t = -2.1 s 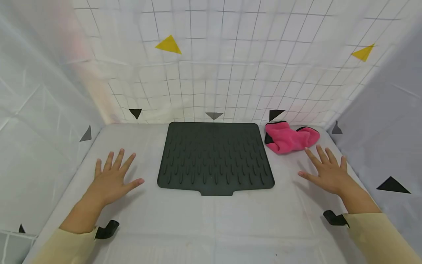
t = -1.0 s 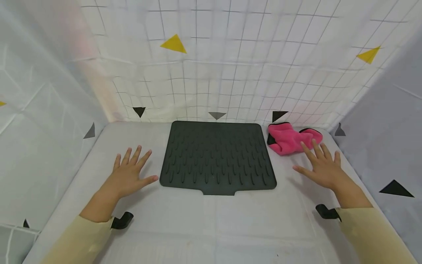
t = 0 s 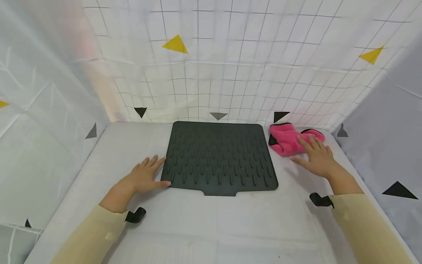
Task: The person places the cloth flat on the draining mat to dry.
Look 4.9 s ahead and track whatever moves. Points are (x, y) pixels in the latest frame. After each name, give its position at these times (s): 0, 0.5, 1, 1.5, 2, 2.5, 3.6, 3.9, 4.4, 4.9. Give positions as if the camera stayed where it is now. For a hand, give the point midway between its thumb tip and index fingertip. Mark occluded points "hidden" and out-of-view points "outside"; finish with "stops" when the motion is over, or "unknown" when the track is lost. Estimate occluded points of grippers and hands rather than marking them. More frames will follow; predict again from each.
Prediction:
pink cloth with black trim: (293, 140) (293, 140) (293, 140) (293, 140) (293, 140) (294, 143) (290, 144) (281, 137) (259, 134) (237, 138)
right hand: (299, 146) (299, 144) (295, 140) (293, 141) (290, 140) (290, 141) (297, 126) (291, 118) (268, 110) (240, 113)

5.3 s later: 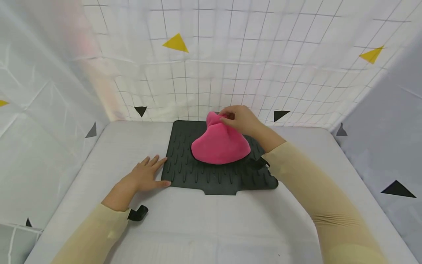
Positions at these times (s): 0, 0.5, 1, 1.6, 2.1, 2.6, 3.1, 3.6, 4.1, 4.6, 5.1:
pink cloth with black trim: (220, 142) (218, 147) (217, 151) stops
right hand: (224, 119) (221, 123) (220, 129) (227, 126) (238, 129) (247, 136) (251, 142) (250, 144) (245, 142) (242, 145) (246, 143)

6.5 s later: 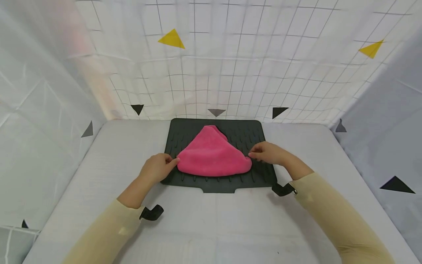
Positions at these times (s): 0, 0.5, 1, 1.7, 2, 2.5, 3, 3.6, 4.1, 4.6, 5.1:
left hand: (180, 163) (181, 165) (184, 165) (181, 161) (180, 161) (185, 170) (183, 163) (185, 168) (185, 167) (185, 155) (192, 152)
right hand: (253, 156) (253, 159) (255, 164) (265, 148) (265, 159) (259, 158) (257, 154) (267, 162) (265, 165) (258, 151) (257, 151)

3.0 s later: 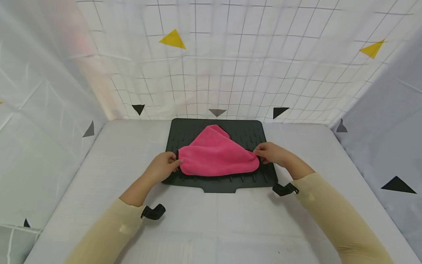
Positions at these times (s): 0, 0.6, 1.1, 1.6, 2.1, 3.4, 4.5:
left hand: (184, 163) (186, 167) (186, 167) (186, 155) (193, 152) (184, 154) (190, 140)
right hand: (258, 154) (268, 162) (265, 165) (259, 151) (258, 151) (268, 152) (262, 140)

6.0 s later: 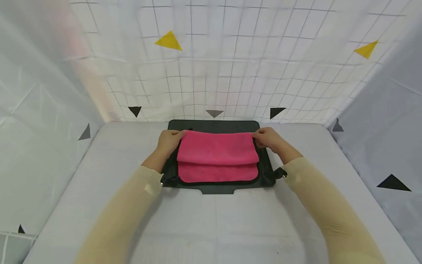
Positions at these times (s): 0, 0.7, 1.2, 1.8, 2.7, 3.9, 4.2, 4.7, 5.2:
left hand: (189, 134) (185, 127) (186, 128) (189, 119) (187, 126) (208, 132) (207, 133) (215, 137) (211, 148)
right hand: (257, 136) (255, 124) (252, 128) (253, 122) (254, 124) (227, 132) (230, 133) (222, 130) (231, 135)

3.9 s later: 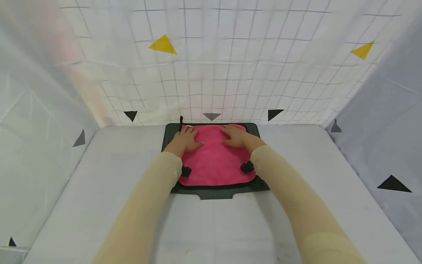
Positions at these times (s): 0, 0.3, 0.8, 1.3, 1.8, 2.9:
left hand: (206, 136) (205, 136) (212, 140) (208, 152) (199, 167) (185, 173)
right hand: (224, 135) (227, 135) (219, 132) (229, 138) (233, 162) (250, 171)

